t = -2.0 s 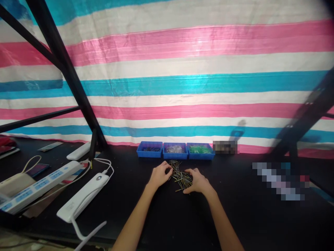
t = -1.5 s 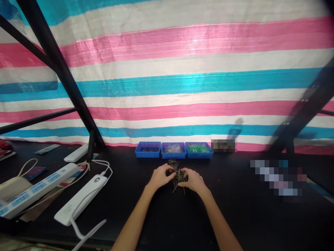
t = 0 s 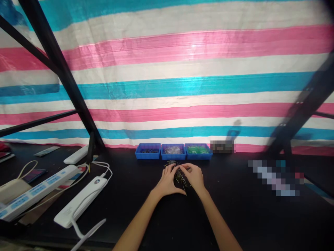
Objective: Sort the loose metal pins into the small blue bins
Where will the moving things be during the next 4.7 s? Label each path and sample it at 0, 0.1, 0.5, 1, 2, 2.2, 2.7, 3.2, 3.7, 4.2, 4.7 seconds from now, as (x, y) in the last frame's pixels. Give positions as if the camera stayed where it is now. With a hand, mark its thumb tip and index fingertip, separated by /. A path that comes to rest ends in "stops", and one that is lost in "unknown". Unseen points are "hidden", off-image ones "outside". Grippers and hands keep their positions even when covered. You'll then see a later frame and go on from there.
pile of metal pins: (180, 178) (180, 178) (177, 175) (177, 175) (177, 175) (177, 175) (177, 175) (177, 175) (182, 171) (179, 178) (174, 177)
metal pin: hidden hidden hidden (177, 167) (175, 166) (159, 156) hidden hidden hidden hidden hidden
left hand: (185, 195)/(181, 166) (186, 192)/(181, 167) (180, 174)/(180, 168) (177, 169)/(178, 169) (173, 168)/(173, 167) (159, 158)/(158, 156) (155, 155)/(151, 149) (167, 163)/(167, 159) (176, 174)/(179, 170) (174, 170)/(176, 168) (176, 168)/(177, 167)
right hand: (182, 166)/(181, 168) (182, 167)/(181, 169) (181, 166)/(180, 167) (180, 165)/(178, 166) (179, 166)/(178, 167) (181, 164)/(180, 165) (179, 169)/(178, 169) (185, 193)/(184, 169) (180, 179)/(180, 170) (181, 169)/(179, 169) (180, 165)/(177, 165)

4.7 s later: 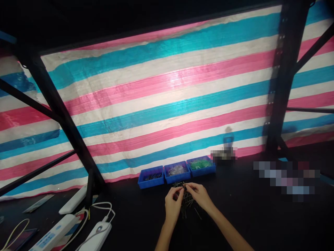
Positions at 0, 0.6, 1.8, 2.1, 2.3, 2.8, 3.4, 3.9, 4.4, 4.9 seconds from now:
pile of metal pins: (186, 200) (186, 200) (186, 200) (186, 200) (186, 200) (186, 200) (186, 200) (183, 193) (184, 193) (185, 195)
metal pin: (184, 185) (182, 188) (183, 187) (175, 185) (163, 181) (152, 176) hidden hidden hidden hidden
left hand: (183, 190)/(184, 189) (182, 189)/(182, 188) (184, 191)/(184, 191) (175, 187)/(177, 186) (163, 183)/(162, 180) (155, 179)/(152, 174) (197, 211)/(195, 205) (200, 214)/(199, 211) (192, 207)/(192, 205) (194, 204)/(194, 204)
right hand: (186, 186)/(183, 187) (183, 190)/(181, 194) (185, 187)/(183, 187) (182, 193)/(181, 193) (183, 191)/(181, 191) (183, 193)/(182, 192) (194, 188)/(192, 186) (200, 190)/(205, 194) (198, 199)/(196, 196) (192, 193)/(188, 190)

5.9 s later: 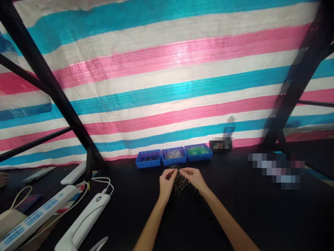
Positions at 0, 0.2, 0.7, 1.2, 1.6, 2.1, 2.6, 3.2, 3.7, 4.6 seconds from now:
metal pin: (178, 169) (179, 169) (177, 169) (173, 168) (150, 161) hidden hidden hidden hidden hidden
left hand: (177, 172)/(177, 170) (177, 172)/(177, 170) (175, 172)/(175, 170) (172, 171)/(172, 169) (150, 164)/(149, 161) (147, 163)/(148, 157) (164, 171)/(166, 172) (174, 178)/(175, 176) (174, 177)/(175, 175) (178, 175)/(179, 175)
right hand: (181, 171)/(180, 171) (180, 171)/(179, 171) (179, 172)/(177, 173) (182, 169)/(181, 171) (183, 173)/(182, 171) (181, 180)/(182, 176) (183, 190)/(180, 176) (182, 182)/(180, 176) (183, 177)/(181, 175) (180, 173)/(179, 170)

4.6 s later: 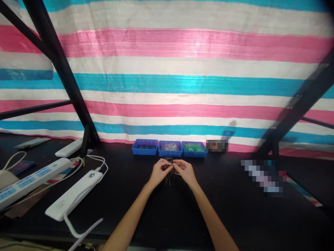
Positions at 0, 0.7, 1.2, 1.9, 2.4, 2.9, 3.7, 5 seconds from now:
metal pin: (173, 164) (172, 165) (170, 164) (172, 164) (161, 156) (148, 149) hidden hidden
left hand: (172, 167)/(173, 166) (171, 164)/(172, 165) (170, 163)/(170, 164) (174, 167)/(174, 167) (161, 158)/(161, 156) (149, 150)/(147, 148) (151, 151)/(147, 145) (174, 182)/(171, 174)
right hand: (174, 165)/(173, 162) (170, 169)/(168, 167) (169, 169)/(166, 168) (173, 163)/(172, 163) (174, 163)/(173, 163) (175, 162)/(174, 160) (177, 164)/(174, 162) (177, 171)/(177, 170)

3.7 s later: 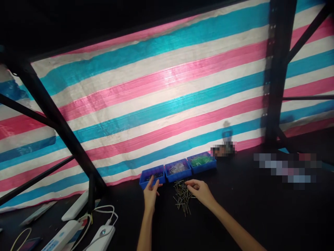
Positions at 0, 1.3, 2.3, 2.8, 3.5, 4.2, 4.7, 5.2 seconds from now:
metal pin: hidden hidden hidden (183, 186) (183, 191) (185, 189) (176, 183) (180, 185)
left hand: (159, 180)/(153, 175) (192, 209)/(187, 200) (184, 193)/(184, 194) (181, 190)/(184, 194) (183, 190)/(183, 191) (185, 192)/(185, 191) (174, 185)/(175, 183) (178, 187)/(180, 187)
right hand: (189, 186)/(186, 185) (192, 194)/(192, 193) (190, 184)/(189, 184) (186, 185)/(185, 187) (183, 195)/(181, 198) (185, 187)/(185, 186) (185, 188)/(185, 187) (184, 188)/(183, 186)

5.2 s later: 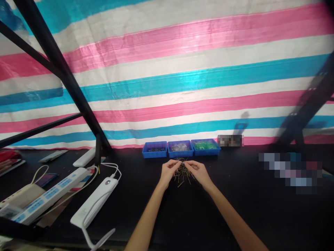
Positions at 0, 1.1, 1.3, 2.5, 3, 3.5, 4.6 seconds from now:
left hand: (180, 163)/(181, 163) (161, 151)/(151, 145) (173, 176)/(164, 165) (182, 199)/(173, 186) (181, 191)/(167, 180) (180, 184)/(166, 176) (179, 184)/(165, 173)
right hand: (186, 165)/(184, 163) (184, 172)/(181, 167) (184, 176)/(181, 174) (183, 189)/(181, 178) (186, 189)/(188, 178) (185, 185)/(194, 172) (193, 189)/(206, 174)

